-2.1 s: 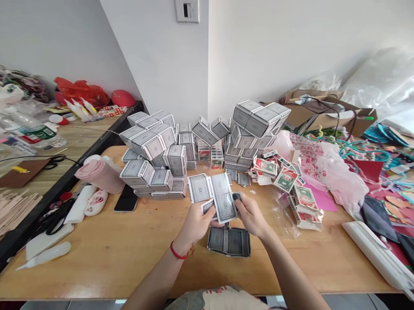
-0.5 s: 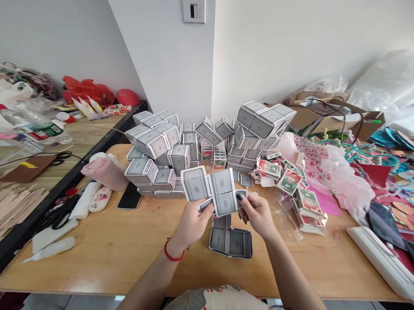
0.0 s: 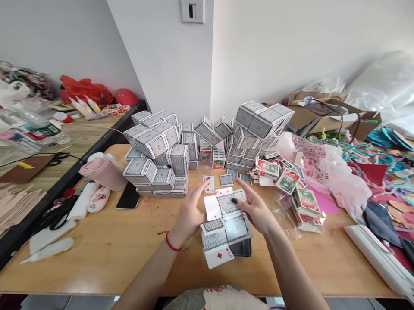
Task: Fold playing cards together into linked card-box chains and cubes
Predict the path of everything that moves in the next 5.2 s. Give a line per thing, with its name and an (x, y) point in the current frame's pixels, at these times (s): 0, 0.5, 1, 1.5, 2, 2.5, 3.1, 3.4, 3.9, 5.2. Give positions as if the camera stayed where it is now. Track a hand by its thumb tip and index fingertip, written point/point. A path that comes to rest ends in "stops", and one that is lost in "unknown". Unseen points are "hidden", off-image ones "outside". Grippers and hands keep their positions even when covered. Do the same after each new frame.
flat panel of interlocked playing cards: (224, 224) (222, 215) (217, 207) (216, 206) (214, 206) (223, 202) (222, 204) (228, 204) (222, 205) (216, 217)
left hand: (216, 207)/(211, 182) (205, 194)/(211, 197) (210, 199)/(208, 195) (207, 201)/(205, 200) (203, 201)/(205, 201) (209, 202)/(215, 204) (207, 205)/(211, 210) (212, 201)/(215, 206) (208, 203)/(207, 207) (211, 200)/(213, 194)
right hand: (235, 199)/(233, 181) (235, 195)/(233, 191) (234, 198)/(235, 201) (236, 203)/(232, 206) (235, 202)/(229, 204) (242, 199)/(236, 200) (245, 202)/(233, 207) (246, 206)/(234, 206) (242, 205)/(233, 205) (228, 195)/(231, 201)

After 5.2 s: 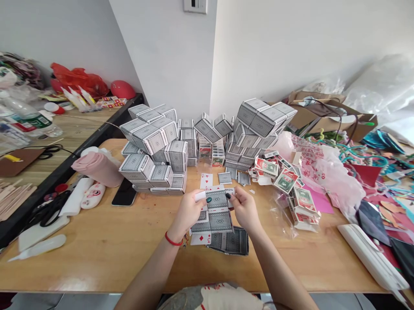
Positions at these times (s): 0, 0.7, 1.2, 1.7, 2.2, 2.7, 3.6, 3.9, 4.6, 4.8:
flat panel of interlocked playing cards: (215, 216) (214, 197) (211, 200) (212, 202) (212, 203) (213, 204) (222, 206) (222, 212) (226, 194) (228, 194)
left hand: (210, 199)/(212, 192) (206, 194)/(209, 190) (204, 197)/(204, 193) (202, 199)/(206, 195) (204, 199)/(207, 196) (204, 199)/(208, 196) (206, 199)/(209, 190) (210, 201)/(212, 195) (210, 195)/(209, 197) (209, 197)/(209, 202)
right hand: (227, 194)/(230, 200) (227, 195)/(221, 198) (228, 196)/(225, 200) (232, 199)/(223, 201) (234, 203)/(224, 203) (233, 202)/(222, 203) (231, 195)/(228, 192) (229, 196)/(228, 195) (226, 202)/(222, 197) (225, 199)/(222, 196)

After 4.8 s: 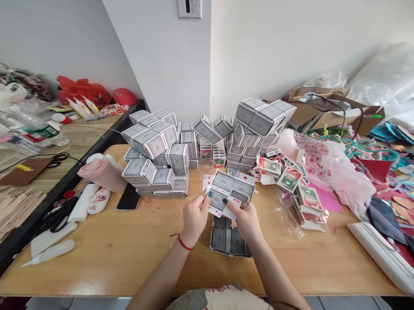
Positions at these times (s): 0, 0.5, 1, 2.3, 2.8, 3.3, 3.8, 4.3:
flat panel of interlocked playing cards: (230, 195) (227, 197) (227, 195) (221, 192) (220, 184) (219, 184) (221, 185) (220, 190)
left hand: (211, 198)/(211, 204) (211, 200)/(217, 200) (213, 203)/(212, 209) (210, 200)/(204, 214) (214, 197)/(208, 211) (213, 197)/(208, 212) (216, 199)/(210, 212) (208, 198)/(201, 213)
right hand: (227, 200)/(224, 197) (228, 204)/(223, 199) (226, 204)/(223, 200) (226, 202)/(226, 209) (221, 203)/(212, 196) (221, 203)/(213, 202) (222, 205)/(221, 212) (243, 191)/(242, 198)

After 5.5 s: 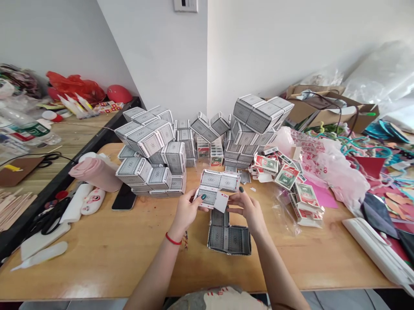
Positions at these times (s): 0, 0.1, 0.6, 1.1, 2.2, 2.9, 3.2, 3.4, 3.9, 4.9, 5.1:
flat panel of interlocked playing cards: (217, 189) (217, 189) (218, 193) (214, 192) (214, 205) (215, 209) (214, 211) (214, 212) (216, 223) (215, 218) (213, 218)
left hand: (205, 196)/(206, 189) (205, 196)/(207, 189) (220, 219)/(197, 175) (211, 196)/(190, 175) (204, 192)/(206, 193) (206, 192)/(205, 190) (208, 194)/(206, 190) (210, 195)/(206, 193) (208, 197)/(211, 191) (216, 209)/(210, 204) (216, 210)/(209, 204)
right hand: (242, 189)/(232, 200) (239, 190)/(236, 199) (230, 198)/(227, 197) (225, 201)/(219, 200) (223, 191)/(228, 193) (224, 191)/(222, 185) (225, 194)/(221, 185) (224, 196)/(220, 186) (219, 198)/(216, 195) stops

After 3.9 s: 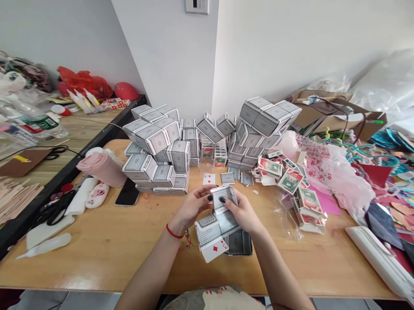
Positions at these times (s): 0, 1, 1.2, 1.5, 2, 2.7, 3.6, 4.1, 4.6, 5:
flat panel of interlocked playing cards: (219, 222) (218, 218) (216, 217) (216, 218) (218, 223) (217, 223) (218, 209) (264, 198) (251, 191) (224, 203)
open box of folded playing cards: (239, 243) (239, 243) (239, 243) (239, 243) (239, 243) (239, 243) (239, 243) (230, 238) (224, 208) (211, 212)
left hand: (213, 196)/(215, 190) (219, 209)/(214, 203) (219, 209)/(212, 203) (215, 208)/(211, 204) (217, 201)/(213, 199) (219, 201)/(213, 198) (211, 191)/(216, 179) (220, 215)/(234, 204) (204, 204)/(211, 192) (210, 220)/(210, 197)
right hand: (223, 198)/(219, 195) (221, 200)/(219, 196) (223, 199)/(220, 197) (222, 202)/(219, 200) (222, 203)/(216, 198) (221, 205)/(217, 201) (233, 193)/(219, 194) (283, 191)/(264, 181) (248, 198)/(252, 183) (223, 213)/(222, 192)

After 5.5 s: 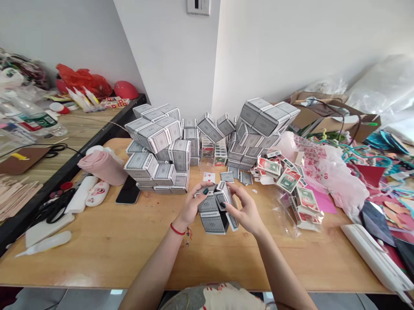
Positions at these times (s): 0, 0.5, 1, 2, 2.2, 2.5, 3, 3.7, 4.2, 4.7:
left hand: (209, 193)/(212, 185) (209, 191)/(212, 184) (207, 191)/(210, 185) (203, 189)/(204, 182) (203, 189)/(204, 181) (203, 190)/(204, 181) (204, 190)/(205, 182) (204, 189)/(207, 182) (205, 189)/(209, 183) (204, 190)/(206, 178)

